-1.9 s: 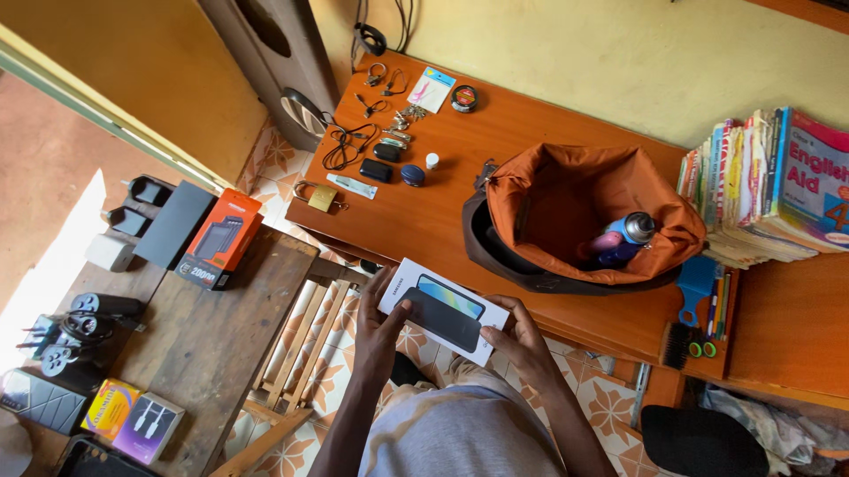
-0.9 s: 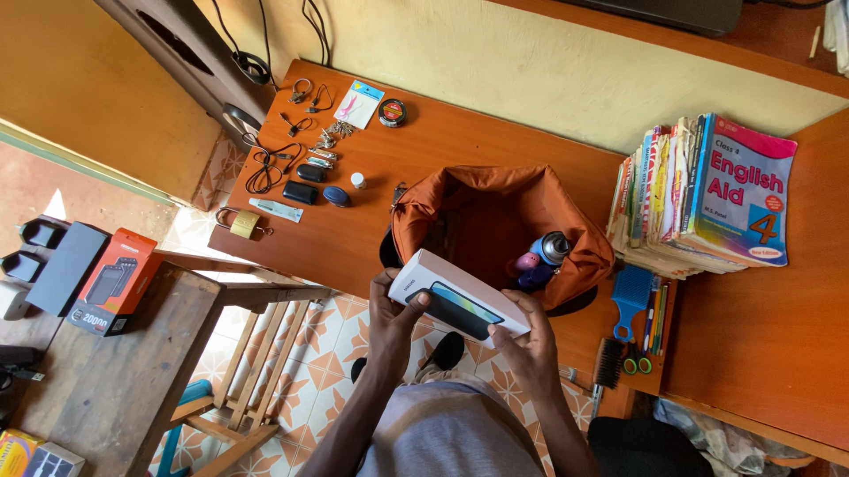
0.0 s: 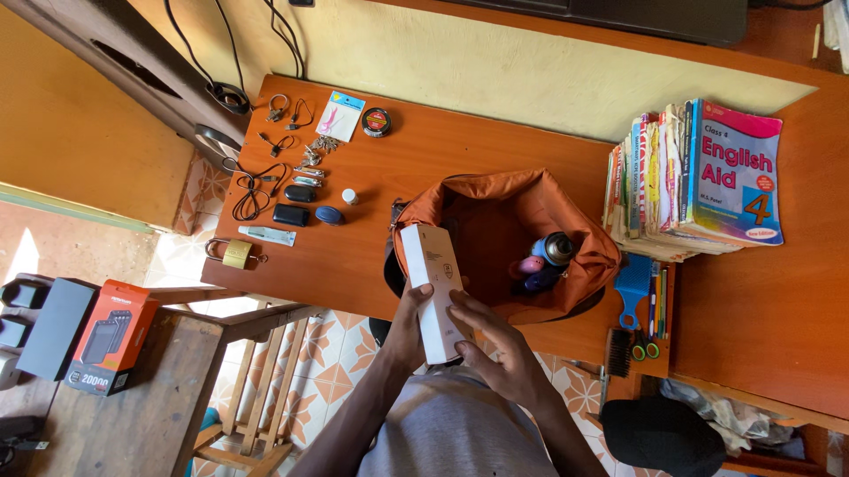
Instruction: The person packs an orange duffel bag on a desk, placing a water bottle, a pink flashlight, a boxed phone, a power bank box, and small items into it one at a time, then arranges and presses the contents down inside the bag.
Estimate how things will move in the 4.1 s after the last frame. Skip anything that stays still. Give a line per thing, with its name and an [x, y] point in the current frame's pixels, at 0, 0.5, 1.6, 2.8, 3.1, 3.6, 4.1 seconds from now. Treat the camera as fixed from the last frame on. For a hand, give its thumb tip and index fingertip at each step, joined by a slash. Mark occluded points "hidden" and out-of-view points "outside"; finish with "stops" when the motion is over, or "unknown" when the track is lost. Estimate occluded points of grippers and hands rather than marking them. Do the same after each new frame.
white phone box: [435, 291] [427, 290] [393, 271] [460, 280] [476, 272] [499, 245] [486, 245]
left hand: [425, 287]/[444, 269] [407, 281]/[445, 286] [372, 262]/[414, 269] [423, 275]/[458, 255] [473, 285]/[462, 233] [483, 263]/[496, 237] [433, 266]/[434, 244]
right hand: [460, 348]/[453, 310] [431, 360]/[430, 313] [383, 347]/[376, 334] [463, 301]/[495, 248] [473, 293]/[498, 242] [491, 272]/[494, 250] [498, 257]/[509, 223]

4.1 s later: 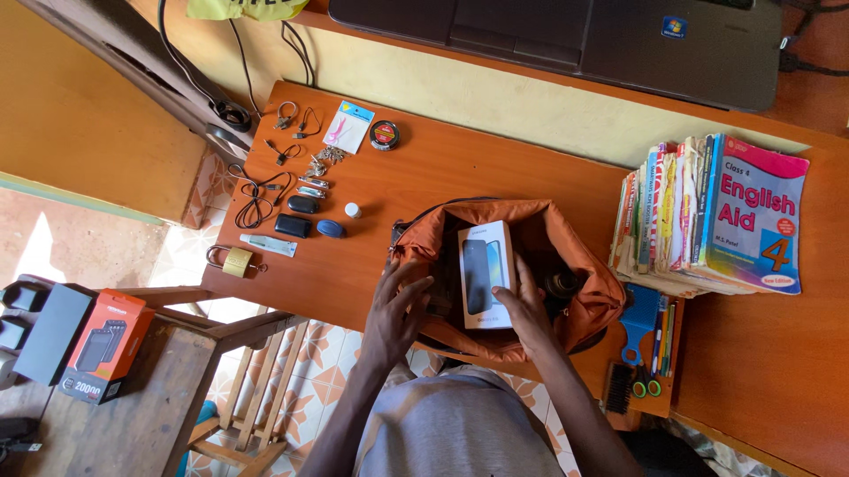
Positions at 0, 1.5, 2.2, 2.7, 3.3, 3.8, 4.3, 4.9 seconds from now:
white phone box: [486, 276] [437, 284] [436, 284] [439, 286] [444, 278] [443, 278] [447, 285] [447, 285]
left hand: [427, 300]/[430, 277] [416, 316]/[419, 268] [415, 317]/[417, 271] [417, 313]/[418, 270] [425, 316]/[422, 272] [430, 321]/[421, 274] [436, 325]/[421, 279] [436, 334]/[393, 295]
right hand: [496, 290]/[511, 253] [433, 269]/[442, 242] [429, 265]/[440, 241] [424, 280]/[432, 244] [407, 302]/[409, 259] [413, 304]/[420, 261] [522, 316]/[515, 287] [511, 315]/[498, 290]

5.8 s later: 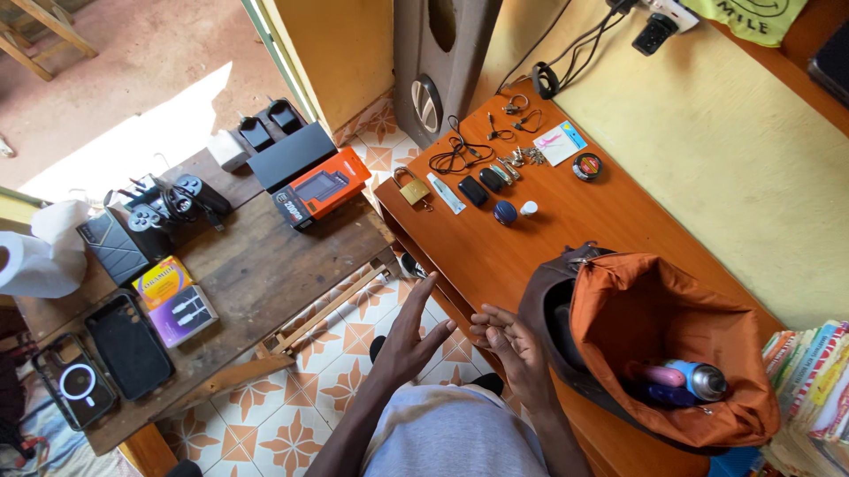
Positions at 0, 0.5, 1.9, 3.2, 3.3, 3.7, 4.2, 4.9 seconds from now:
black rectangular power bank: [292, 156] [292, 156] [292, 156] [292, 156] [292, 156] [292, 142] [300, 150] [395, 268]
orange power bank box: [321, 188] [321, 188] [323, 174] [353, 212] [348, 211] [340, 232] stops
left hand: [454, 323]/[433, 274] [348, 316]/[331, 276] [275, 188]/[258, 177] [308, 216]/[287, 193] [300, 195]/[275, 172] [289, 160]/[254, 151] [279, 187]/[252, 173] [351, 303]/[348, 269]
right hand: [492, 329]/[483, 308] [389, 314]/[388, 290] [363, 175]/[371, 166] [396, 188]/[417, 165] [378, 177]/[388, 155] [316, 151]/[325, 121] [325, 156]/[334, 128] [428, 264]/[442, 239]

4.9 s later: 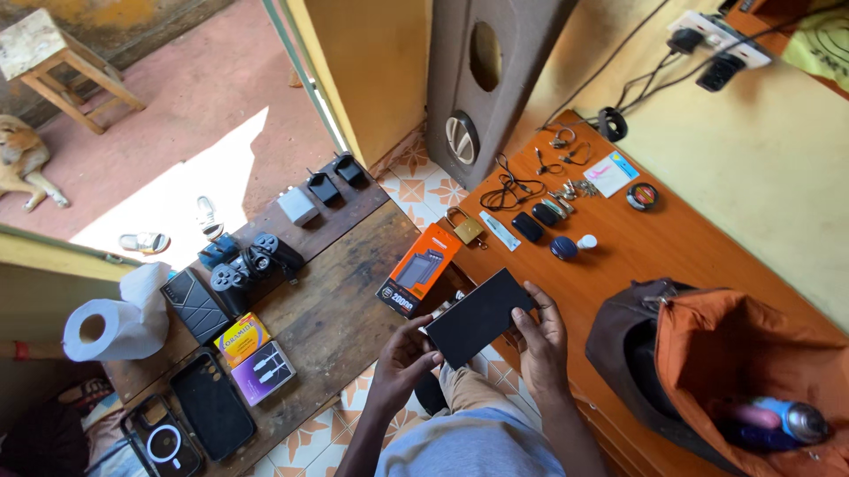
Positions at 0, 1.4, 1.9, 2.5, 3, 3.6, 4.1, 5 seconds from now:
black rectangular power bank: [480, 318] [762, 457] [763, 412] [679, 371] [665, 370] [678, 359] [676, 361] [690, 365]
left hand: [439, 356]/[429, 319] outside/[731, 460] [723, 461]/[726, 435] [692, 397]/[706, 359] [668, 381]/[701, 351] [686, 393]/[699, 356] [683, 407]/[693, 366] [686, 417]/[690, 371]
right hand: [516, 313]/[525, 285] [799, 475]/[778, 429] [788, 428]/[803, 399] [677, 368]/[674, 343] [675, 349]/[673, 329] [654, 354]/[658, 327] [638, 358]/[643, 327] [687, 398]/[690, 363]

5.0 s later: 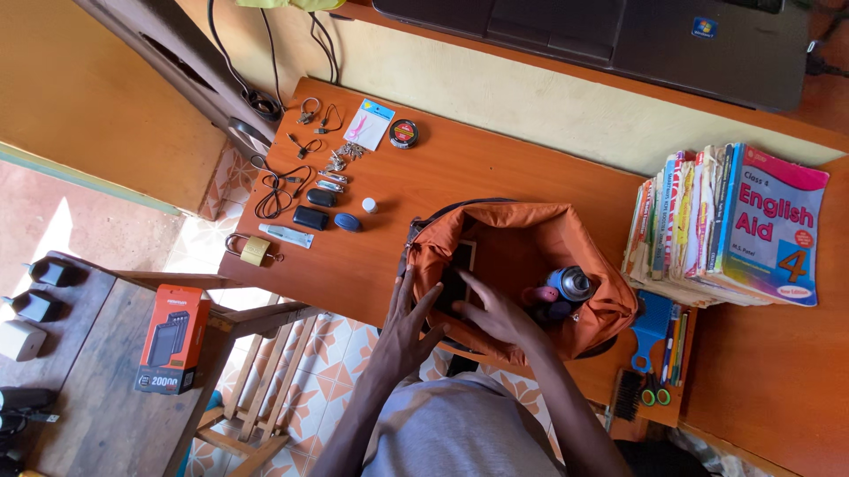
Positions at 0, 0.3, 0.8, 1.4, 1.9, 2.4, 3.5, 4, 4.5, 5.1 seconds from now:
orange power bank box: [172, 339] [172, 339] [172, 339] [172, 339] [172, 339] [172, 339] [187, 335] [310, 347] [377, 331] [459, 314]
left hand: [447, 328]/[438, 285] [463, 326]/[446, 278] [479, 339]/[454, 296] [444, 363]/[414, 324] [346, 394]/[320, 356] [254, 423]/[241, 387] [212, 383]/[124, 377] [309, 419]/[243, 378] [341, 376]/[340, 347] [432, 361]/[431, 332]
right hand: [455, 306]/[461, 269] [516, 305]/[496, 278] [551, 313]/[531, 297] [502, 322]/[484, 312] [392, 349]/[378, 339] [309, 382]/[303, 371] [274, 412]/[273, 393] [297, 395]/[312, 357] [374, 378]/[380, 336] [471, 356]/[474, 316]

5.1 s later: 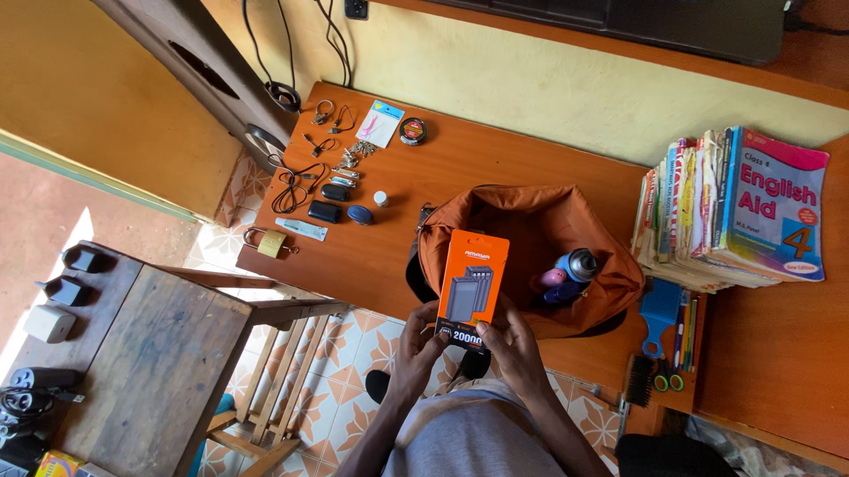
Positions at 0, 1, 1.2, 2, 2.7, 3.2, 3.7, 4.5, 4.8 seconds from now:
orange power bank box: [471, 289] [488, 275] [490, 268] [519, 267] [466, 264] [461, 262] [464, 261] stops
left hand: [445, 334]/[443, 308] [465, 317]/[469, 290] [467, 313]/[475, 280] [461, 288]/[458, 261] [443, 297]/[445, 253] [444, 293]/[446, 253] [446, 293]/[448, 250] [460, 296]/[459, 260] [468, 301]/[457, 262]
right hand: [483, 326]/[486, 291] [503, 309]/[506, 274] [502, 297]/[507, 265] [525, 279]/[548, 243] [455, 273]/[468, 230] [452, 289]/[464, 243] [456, 293]/[463, 256] [485, 304]/[496, 265] [500, 319]/[505, 281]

